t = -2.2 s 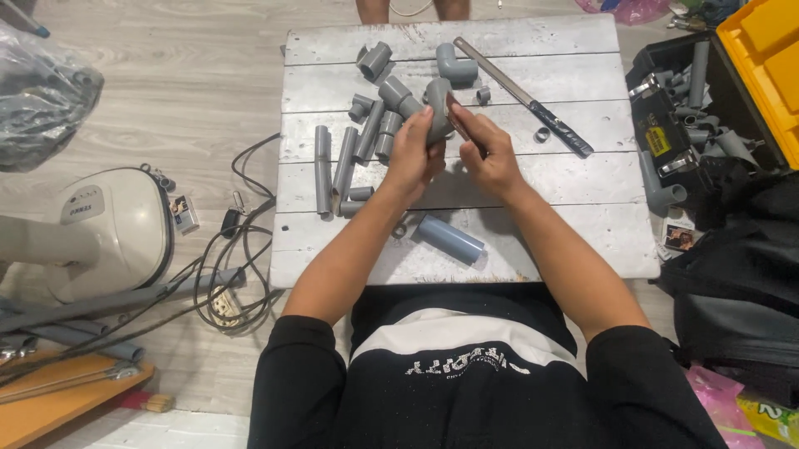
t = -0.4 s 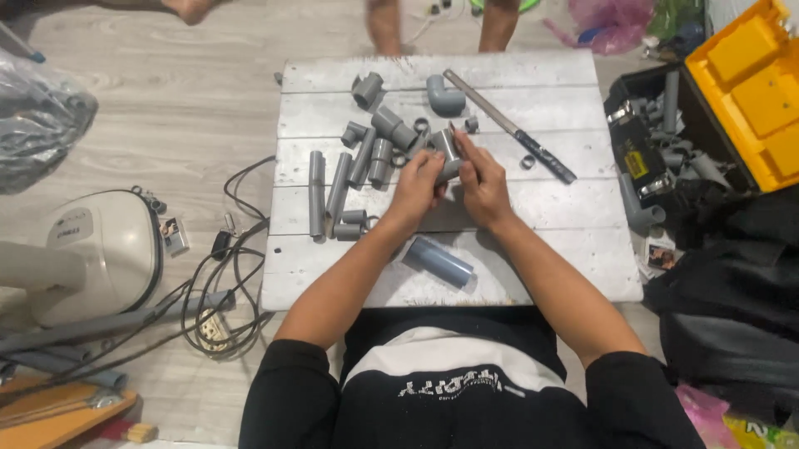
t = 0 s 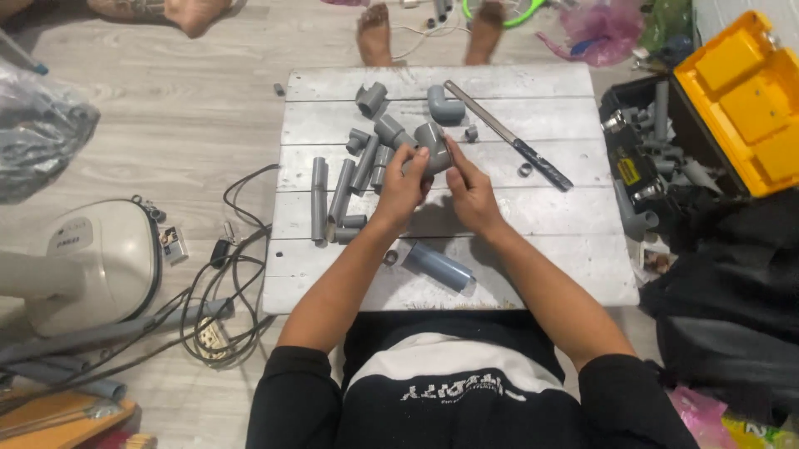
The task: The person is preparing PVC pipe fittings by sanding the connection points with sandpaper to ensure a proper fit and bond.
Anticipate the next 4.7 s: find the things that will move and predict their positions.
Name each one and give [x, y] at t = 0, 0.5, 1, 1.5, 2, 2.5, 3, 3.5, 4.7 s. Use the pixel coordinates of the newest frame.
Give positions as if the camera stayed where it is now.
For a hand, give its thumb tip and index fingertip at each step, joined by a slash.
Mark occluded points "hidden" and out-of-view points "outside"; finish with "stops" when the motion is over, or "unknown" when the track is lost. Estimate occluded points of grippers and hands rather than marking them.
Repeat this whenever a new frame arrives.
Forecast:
gray PVC tee fitting: [432, 148] [450, 186] [468, 180] [483, 175] [482, 179] [478, 180] [476, 184] [476, 184] [474, 166]
folded reddish-brown sandpaper: [448, 147] [466, 159] [453, 148] [487, 145] [486, 147] [481, 149] [475, 151] [477, 150] [503, 124]
left hand: [423, 150]/[425, 165] [466, 198]/[445, 181] [469, 179]/[456, 161] [446, 161]/[441, 155] [413, 149]/[410, 131] [243, 117]/[216, 92] [101, 101]/[36, 77] [304, 93]/[252, 59] [461, 188]/[453, 147]
right hand: [448, 171]/[445, 137] [458, 173]/[457, 140] [462, 168]/[453, 143] [496, 163]/[496, 132] [497, 162]/[496, 134] [493, 165]/[489, 133] [487, 168]/[481, 136] [490, 167]/[480, 137] [494, 135]/[501, 116]

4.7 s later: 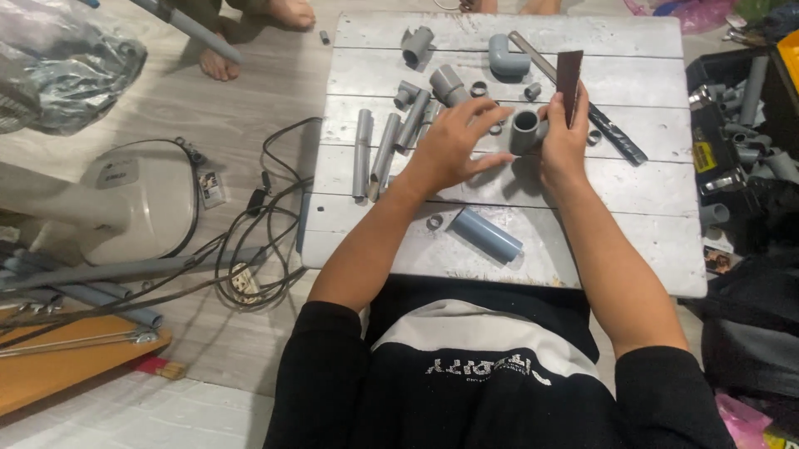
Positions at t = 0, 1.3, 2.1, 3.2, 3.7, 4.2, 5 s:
gray PVC tee fitting: [527, 132] [502, 110] [481, 133] [501, 127] [516, 122] [531, 131] [527, 141]
folded reddish-brown sandpaper: [569, 85] [520, 93] [498, 119] [535, 100] [545, 100] [535, 102] [534, 111]
left hand: [511, 156]/[509, 108] [485, 128]/[478, 105] [492, 167]/[490, 135] [490, 120]/[507, 144] [239, 18]/[173, 31] [210, 34]/[168, 52] [215, 38]/[176, 38]
right hand: [556, 98]/[567, 75] [537, 117]/[524, 86] [503, 140]/[493, 106] [530, 113]/[522, 104] [537, 115]/[536, 82] [540, 122]/[531, 90] [535, 125]/[528, 98]

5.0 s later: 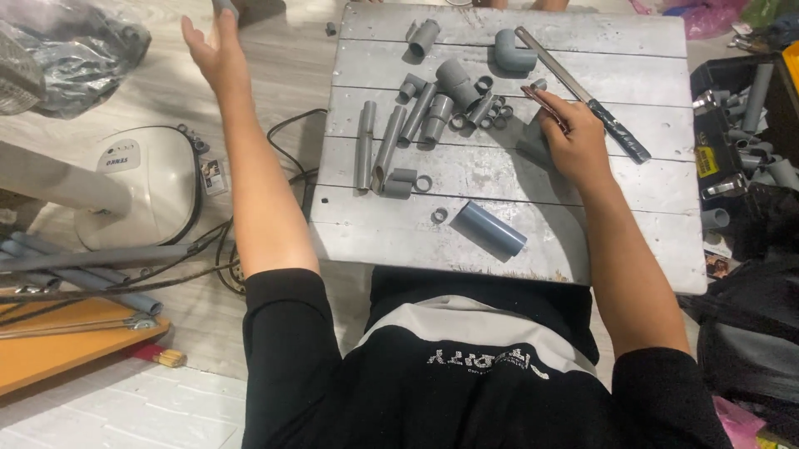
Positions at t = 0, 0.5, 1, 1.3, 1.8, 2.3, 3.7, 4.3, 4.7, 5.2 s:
gray PVC tee fitting: [537, 137] [540, 142] [551, 138] [551, 140] [554, 140] [551, 137] [551, 131] [548, 137] [540, 134] [536, 132]
folded reddish-brown sandpaper: [546, 107] [553, 108] [563, 106] [563, 110] [565, 108] [564, 106] [559, 105] [559, 110] [550, 106] [549, 107]
left hand: [225, 18]/[184, 16] [241, 56]/[228, 54] [227, 45]/[191, 46] [262, 61]/[232, 25] [239, 76]/[204, 71] [225, 17]/[225, 25] [243, 85]/[219, 90] [230, 65]/[207, 83] [226, 34]/[195, 58] outside
right hand: [545, 122]/[540, 94] [554, 125]/[546, 96] [567, 125]/[557, 91] [564, 125]/[553, 94] [567, 126]/[559, 94] [564, 121]/[556, 91] [550, 119]/[556, 93] [557, 125]/[555, 96] [549, 120]/[547, 94] [548, 123]/[545, 96]

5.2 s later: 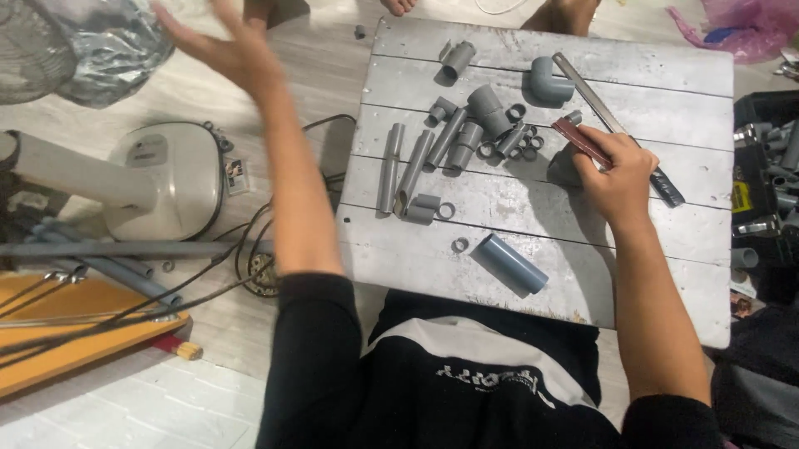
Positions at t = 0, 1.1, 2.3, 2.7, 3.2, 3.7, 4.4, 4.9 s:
gray PVC tee fitting: [566, 166] [574, 157] [593, 121] [571, 123] [559, 128] [538, 135] [539, 143] [540, 145]
folded reddish-brown sandpaper: [582, 142] [575, 138] [629, 106] [608, 118] [609, 124] [610, 138] stops
left hand: [212, 8]/[157, 7] outside [613, 117]/[576, 87] [577, 104]/[556, 102] [566, 120]/[544, 118] [530, 133]/[527, 113] [535, 140]/[533, 126] [543, 139]/[520, 126]
right hand: [579, 158]/[579, 131] [572, 149]/[576, 128] [654, 115]/[613, 115] [616, 126]/[619, 97] [600, 143]/[599, 111] [601, 157]/[621, 115] [604, 149]/[622, 116] [605, 152]/[628, 115]

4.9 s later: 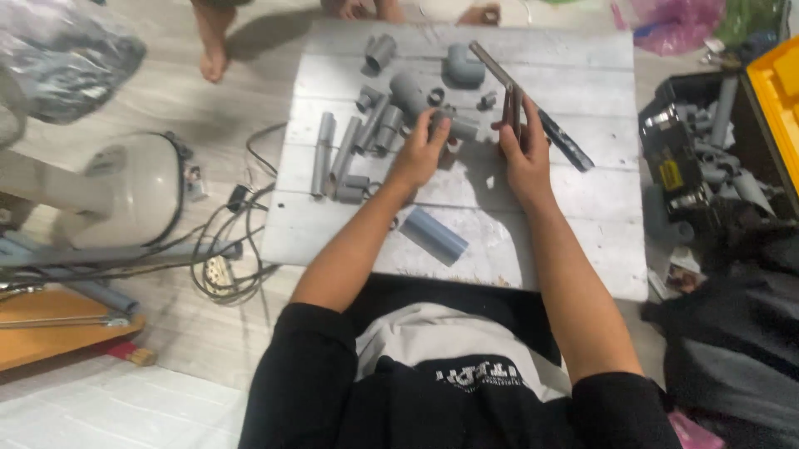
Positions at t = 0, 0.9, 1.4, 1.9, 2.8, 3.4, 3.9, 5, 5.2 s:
gray PVC tee fitting: [452, 127] [474, 123] [449, 122] [443, 128] [444, 142] [456, 145] [447, 144] stops
folded reddish-brown sandpaper: [513, 115] [516, 116] [505, 118] [507, 122] [522, 125] [490, 132] [499, 130] [486, 135] [479, 143]
left hand: [448, 119]/[436, 112] [474, 112]/[461, 106] [441, 106]/[441, 109] [435, 120]/[443, 107] [431, 140]/[443, 124] [446, 141]/[458, 133] [435, 133]/[445, 129] [438, 149]/[434, 134] [440, 149]/[436, 136]
right hand: [505, 127]/[523, 92] [521, 117]/[538, 84] [496, 129]/[520, 86] [502, 128]/[524, 88] [517, 134]/[533, 94] [476, 158]/[475, 129] [484, 152]/[520, 98] [476, 156]/[500, 116] [467, 167]/[484, 127]

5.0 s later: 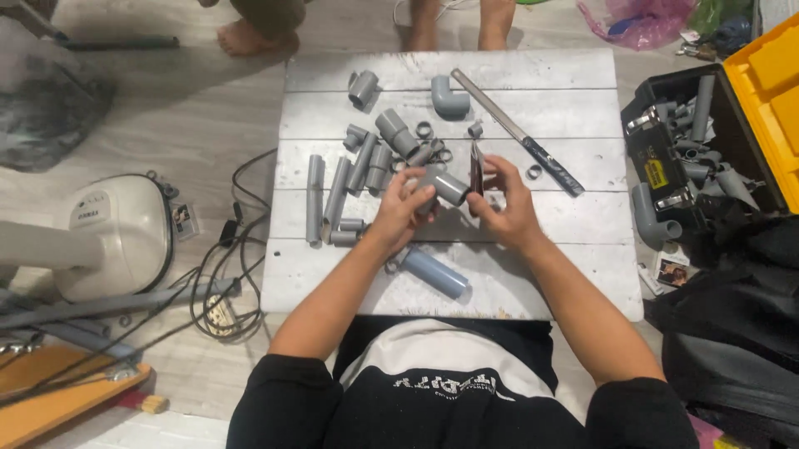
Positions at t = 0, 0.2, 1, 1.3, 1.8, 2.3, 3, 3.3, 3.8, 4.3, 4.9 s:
gray PVC tee fitting: [441, 187] [434, 186] [413, 179] [418, 176] [412, 187] [414, 170] [412, 179] [408, 173] [411, 163] [408, 184] [407, 188]
folded reddish-brown sandpaper: [476, 175] [469, 181] [465, 182] [461, 186] [451, 184] [451, 181] [461, 157] [457, 161] [433, 178] [439, 178] [447, 175]
left hand: [429, 188]/[424, 170] [431, 187]/[425, 172] [412, 176]/[408, 155] [410, 168]/[409, 147] [408, 176]/[411, 168] [412, 167]/[411, 140] [414, 185]/[398, 160] [411, 176]/[399, 156] [401, 157]/[407, 153] [421, 180]/[420, 159] [426, 194]/[416, 162]
right hand: [467, 196]/[487, 156] [459, 205]/[472, 165] [455, 208]/[472, 165] [451, 210]/[460, 177] [445, 197]/[432, 184] [449, 206]/[445, 175] [456, 177]/[461, 143] [453, 182]/[458, 147] [430, 199]/[427, 169] [433, 194]/[432, 159] [440, 192]/[446, 152]

